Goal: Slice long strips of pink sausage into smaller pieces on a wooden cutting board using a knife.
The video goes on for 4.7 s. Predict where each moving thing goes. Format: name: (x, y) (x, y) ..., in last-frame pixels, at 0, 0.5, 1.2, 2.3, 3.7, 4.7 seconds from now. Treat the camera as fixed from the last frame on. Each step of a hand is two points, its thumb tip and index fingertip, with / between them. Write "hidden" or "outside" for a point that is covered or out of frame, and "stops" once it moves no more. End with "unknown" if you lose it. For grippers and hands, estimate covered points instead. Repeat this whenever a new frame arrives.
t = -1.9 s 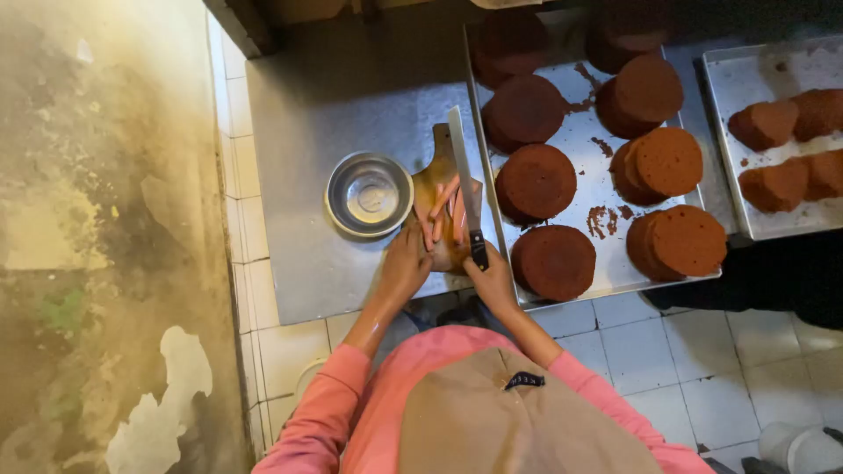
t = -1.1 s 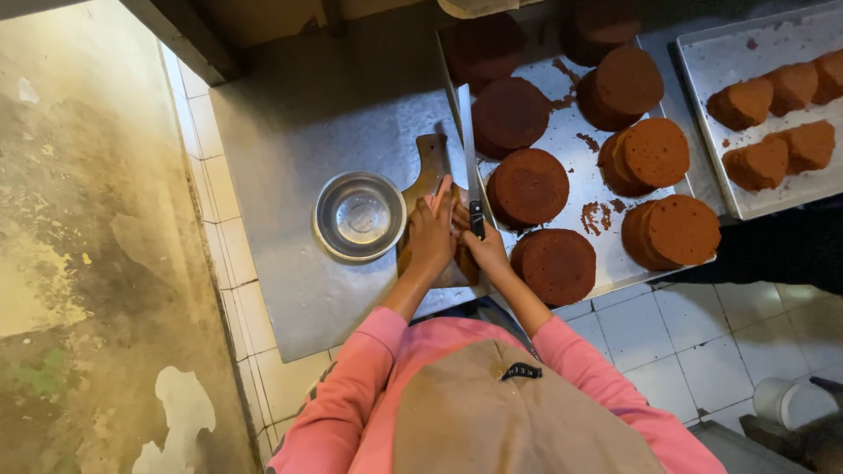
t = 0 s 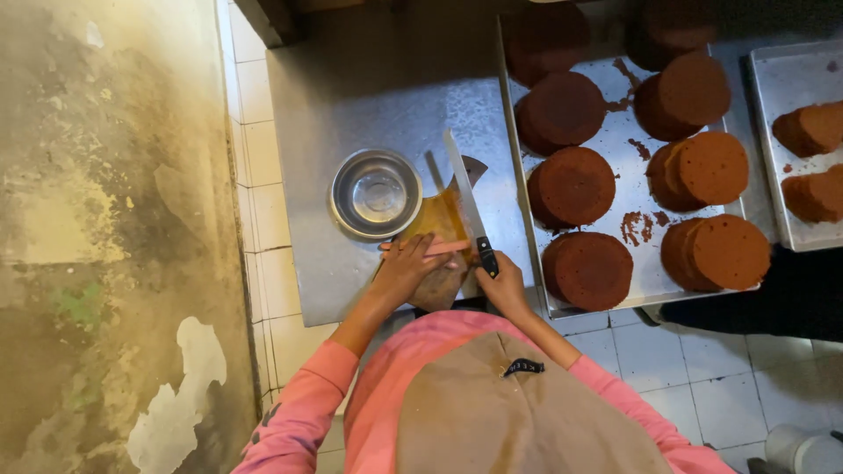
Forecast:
long knife with black handle: (470, 207) (399, 147) (479, 174) (465, 270) (452, 292) (445, 277)
wooden cutting board: (437, 242) (418, 249) (420, 250) (411, 249) stops
bunch of pink sausage strips: (419, 248) (398, 261) (393, 239) (376, 244) stops
pink sausage strip: hidden hidden (427, 252) (428, 255) (436, 272) (436, 267)
left hand: (425, 267)/(446, 252) (442, 313)/(442, 259) (394, 297)/(425, 260) (437, 275)/(431, 248) stops
right hand: (479, 268)/(480, 255) (428, 189)/(438, 189) (483, 228)/(486, 229) (479, 319)/(487, 302) (467, 335)/(464, 313) (457, 318)/(455, 295)

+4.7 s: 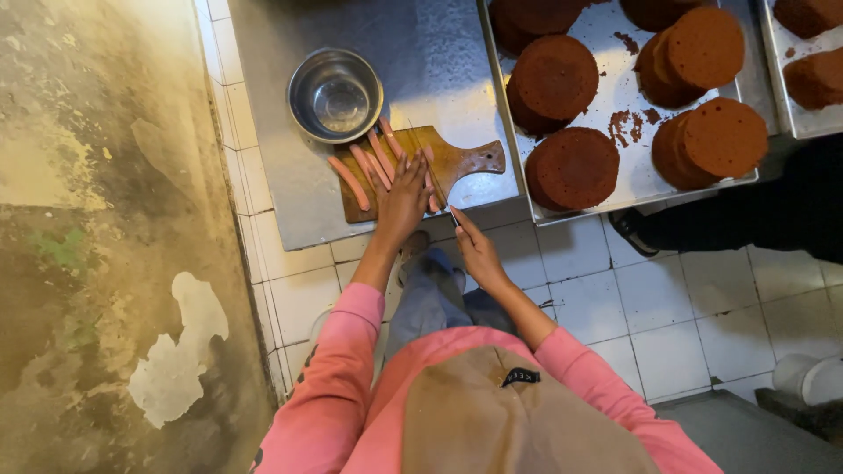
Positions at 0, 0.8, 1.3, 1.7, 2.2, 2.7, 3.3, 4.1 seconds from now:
long knife with black handle: (441, 188) (431, 167) (437, 186) (439, 187) (435, 179) (434, 175) (436, 182) (429, 170)
right hand: (457, 230)/(453, 209) (452, 213)/(447, 193) (459, 227)/(455, 205) (460, 232)/(454, 212) (456, 224)/(450, 203) (455, 221)/(453, 199) (459, 229)/(452, 210) (451, 215)/(449, 193)

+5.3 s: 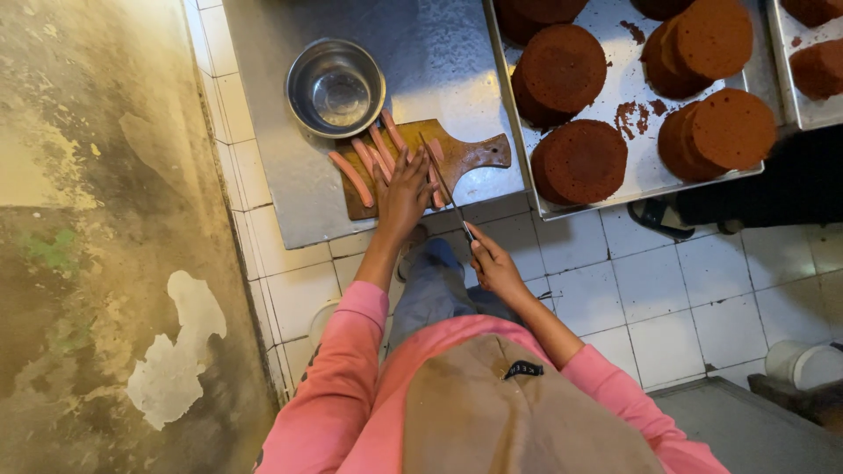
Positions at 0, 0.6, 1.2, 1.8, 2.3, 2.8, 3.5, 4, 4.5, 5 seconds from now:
long knife with black handle: (450, 199) (435, 165) (457, 206) (455, 200) (455, 201) (456, 201) (446, 185) (445, 188) (464, 215) (457, 210)
right hand: (475, 244)/(466, 225) (461, 210)/(454, 193) (484, 254)/(476, 236) (482, 248)/(472, 228) (480, 245)/(471, 225) (484, 249)/(474, 230) (469, 229)/(461, 210) (464, 230)/(457, 211) (488, 261)/(481, 242) (484, 258)/(475, 238)

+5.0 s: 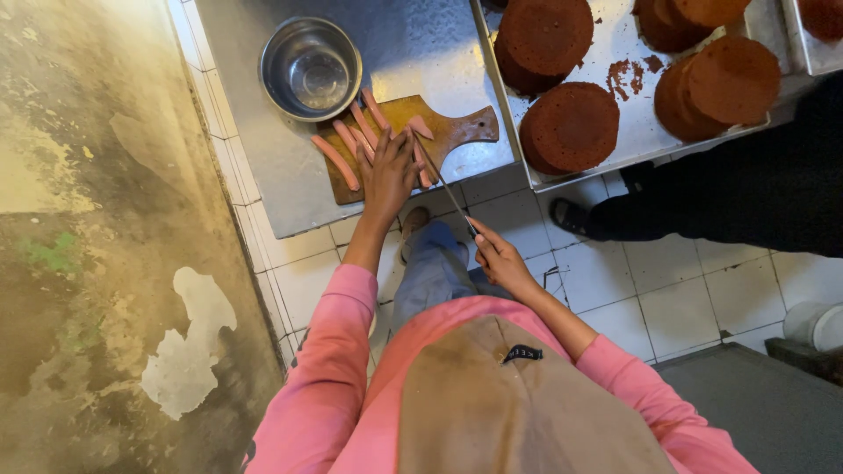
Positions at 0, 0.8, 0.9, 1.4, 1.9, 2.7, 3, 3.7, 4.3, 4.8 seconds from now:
long knife with black handle: (448, 191) (440, 176) (435, 169) (427, 161) (426, 161) (449, 196) (443, 184) (440, 189) (434, 182) (427, 169)
left hand: (421, 166)/(410, 130) (423, 166)/(411, 137) (423, 167)/(411, 137) (420, 167)/(410, 140) (420, 166)/(407, 137) (419, 165)/(406, 135) (418, 165)/(406, 134) (417, 164)/(406, 143) (418, 166)/(407, 149) (419, 169)/(409, 149)
right hand: (478, 238)/(469, 219) (468, 220)/(459, 202) (463, 214)/(453, 195) (448, 202)/(444, 182) (447, 204)/(443, 183) (477, 246)/(472, 225) (471, 233)/(463, 216) (469, 236)/(460, 218) (461, 229)/(453, 209) (445, 211)/(440, 191)

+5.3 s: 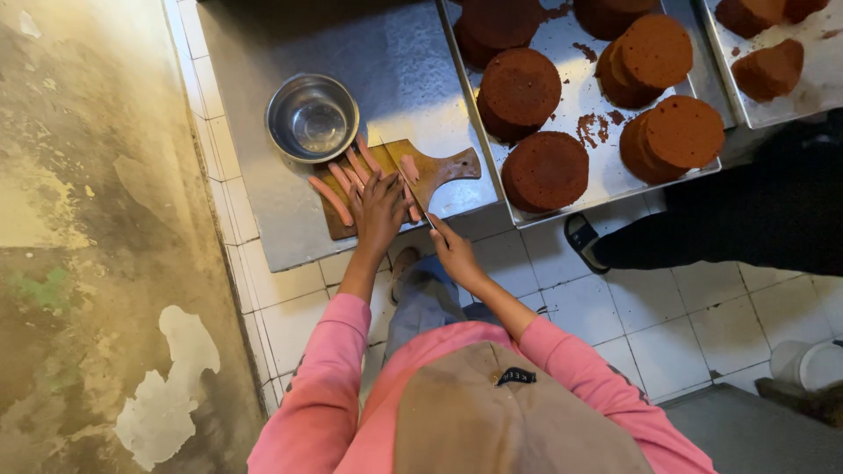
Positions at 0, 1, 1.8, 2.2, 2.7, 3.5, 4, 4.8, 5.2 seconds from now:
long knife with black handle: (416, 199) (421, 211) (436, 222) (442, 225) (428, 223) (431, 223) (421, 211) (427, 208) (435, 221)
left hand: (407, 204)/(402, 185) (409, 202)/(398, 183) (407, 200)/(397, 182) (407, 200)/(397, 180) (407, 200)/(399, 183) (408, 199)/(398, 179) (408, 198)/(398, 179) (406, 199)/(395, 178) (419, 222)/(400, 196)
right hand: (432, 231)/(430, 213) (442, 253)/(438, 234) (459, 266)/(452, 248) (464, 261)/(459, 243) (453, 266)/(445, 250) (451, 265)/(443, 246) (439, 250)/(436, 230) (448, 245)/(441, 229) (457, 260)/(453, 240)

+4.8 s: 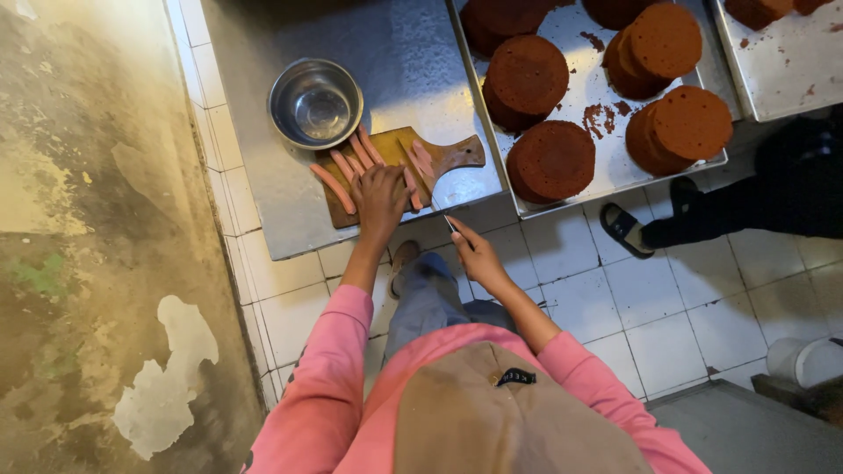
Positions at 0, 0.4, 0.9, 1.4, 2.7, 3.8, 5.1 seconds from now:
long knife with black handle: (432, 198) (440, 211) (446, 228) (434, 211) (437, 223) (430, 201) (423, 186)
left hand: (411, 189)/(401, 167) (425, 212)/(406, 185) (423, 211)/(408, 186) (422, 213)/(409, 190) (422, 213)/(409, 191) (424, 215)/(409, 191) (426, 209)/(413, 183)
right hand: (454, 236)/(447, 219) (462, 250)/(458, 230) (473, 273)/(468, 251) (463, 257)/(454, 231) (462, 269)/(455, 244) (455, 246)/(449, 222) (444, 235)/(441, 209)

